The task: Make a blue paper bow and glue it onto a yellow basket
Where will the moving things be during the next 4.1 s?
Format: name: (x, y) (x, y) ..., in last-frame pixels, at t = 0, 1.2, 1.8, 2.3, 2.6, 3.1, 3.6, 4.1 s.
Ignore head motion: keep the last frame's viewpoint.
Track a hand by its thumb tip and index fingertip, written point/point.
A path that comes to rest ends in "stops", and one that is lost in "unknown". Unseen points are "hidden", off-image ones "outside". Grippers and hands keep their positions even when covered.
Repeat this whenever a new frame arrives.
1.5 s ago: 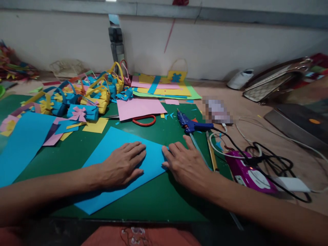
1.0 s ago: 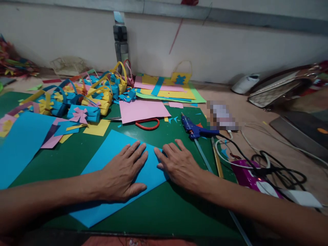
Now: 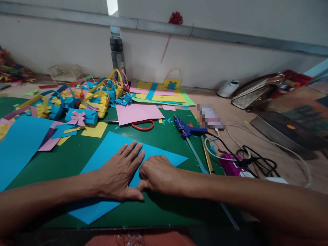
right hand: (139, 187)/(148, 181) (177, 164)/(180, 159) (188, 118)/(191, 121) unknown

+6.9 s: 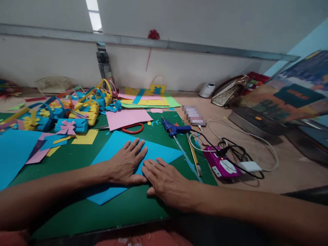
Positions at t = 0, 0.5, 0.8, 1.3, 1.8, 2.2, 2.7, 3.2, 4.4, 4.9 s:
blue paper sheet with a pointed corner: (126, 163) (126, 163) (126, 163) (126, 163) (126, 163) (126, 163) (126, 163) (126, 163) (111, 168) (129, 161)
left hand: (148, 181)/(148, 150) (147, 183)/(148, 150) (145, 184)/(146, 151) (143, 181)/(149, 155) (141, 209)/(157, 177) (116, 232)/(138, 192) outside/(103, 219) (129, 195)/(135, 165) (132, 169)/(127, 155) (118, 125)/(120, 132)
right hand: (145, 192)/(143, 172) (163, 183)/(164, 159) (164, 183)/(166, 159) (155, 178)/(155, 155) (157, 174)/(157, 155) (157, 173)/(156, 155) (157, 171)/(156, 153) (135, 184)/(132, 159) (154, 136)/(153, 132) (166, 113)/(160, 108)

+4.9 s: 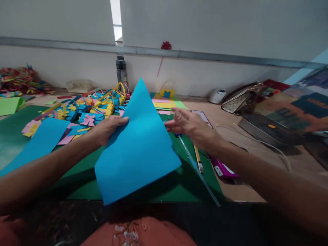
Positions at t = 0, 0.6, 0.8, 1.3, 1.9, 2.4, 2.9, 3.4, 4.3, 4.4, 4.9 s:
blue paper sheet with a pointed corner: (137, 150) (141, 171) (141, 168) (142, 150) (142, 145) stops
left hand: (132, 119)/(132, 125) (137, 145)/(144, 145) (139, 144)/(145, 146) (130, 140)/(132, 146) (119, 148)/(113, 152) (122, 146)/(122, 139) (119, 150)/(121, 134) (119, 149)/(122, 151) (118, 155)/(117, 155) stops
right hand: (172, 110)/(167, 108) (168, 157)/(158, 154) (167, 160)/(158, 158) (161, 160)/(157, 162) (156, 149)/(169, 149) (159, 152)/(169, 151) (158, 150)/(166, 151) (158, 153)/(169, 151) stops

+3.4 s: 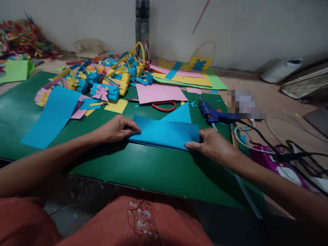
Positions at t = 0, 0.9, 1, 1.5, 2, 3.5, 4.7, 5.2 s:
left hand: (138, 133)/(140, 135) (136, 140)/(135, 139) (137, 140)/(135, 139) stops
right hand: (185, 143)/(201, 144) (184, 143)/(202, 144) (184, 143)/(202, 144) (184, 143)/(201, 144) (185, 143)/(202, 145) (191, 147)/(204, 147) (191, 147)/(191, 136) (190, 145)/(189, 130)

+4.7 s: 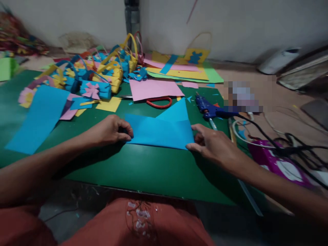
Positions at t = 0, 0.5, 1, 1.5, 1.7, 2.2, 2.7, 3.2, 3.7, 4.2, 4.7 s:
left hand: (131, 139)/(130, 139) (131, 137)/(130, 139) (130, 137)/(129, 140) (130, 138)/(129, 140) (130, 138)/(130, 140) (129, 136)/(130, 139) (128, 139)/(153, 141) (130, 143)/(157, 148) (127, 141)/(147, 146) (99, 137)/(117, 142) (153, 159)/(156, 150)
right hand: (187, 144)/(187, 132) (186, 142)/(185, 127) (192, 142)/(166, 136) (183, 148)/(160, 144) (184, 148)/(159, 145) (183, 149)/(159, 145) (183, 149)/(158, 145) (180, 151)/(157, 146) (181, 150)/(158, 145) (183, 147)/(157, 144) (187, 148)/(165, 140)

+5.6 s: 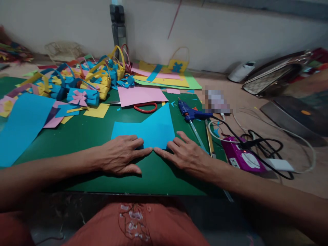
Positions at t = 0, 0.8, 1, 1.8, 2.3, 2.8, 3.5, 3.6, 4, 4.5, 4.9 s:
left hand: (143, 176)/(152, 151) (145, 180)/(156, 152) (147, 181)/(158, 151) (150, 178)/(159, 150) (144, 172)/(148, 151) (153, 160)/(165, 151) (98, 154)/(108, 148) (93, 150)/(101, 148) (140, 165)/(153, 151) (149, 155)/(164, 142) (150, 156)/(160, 136)
right hand: (172, 152)/(154, 147) (184, 157)/(171, 147) (186, 158)/(176, 151) (177, 159)/(168, 150) (190, 156)/(178, 150) (182, 154)/(168, 147) (184, 151)/(168, 147) (185, 151)/(168, 146) (181, 155)/(168, 148) (186, 151)/(182, 148) (182, 146)/(181, 149)

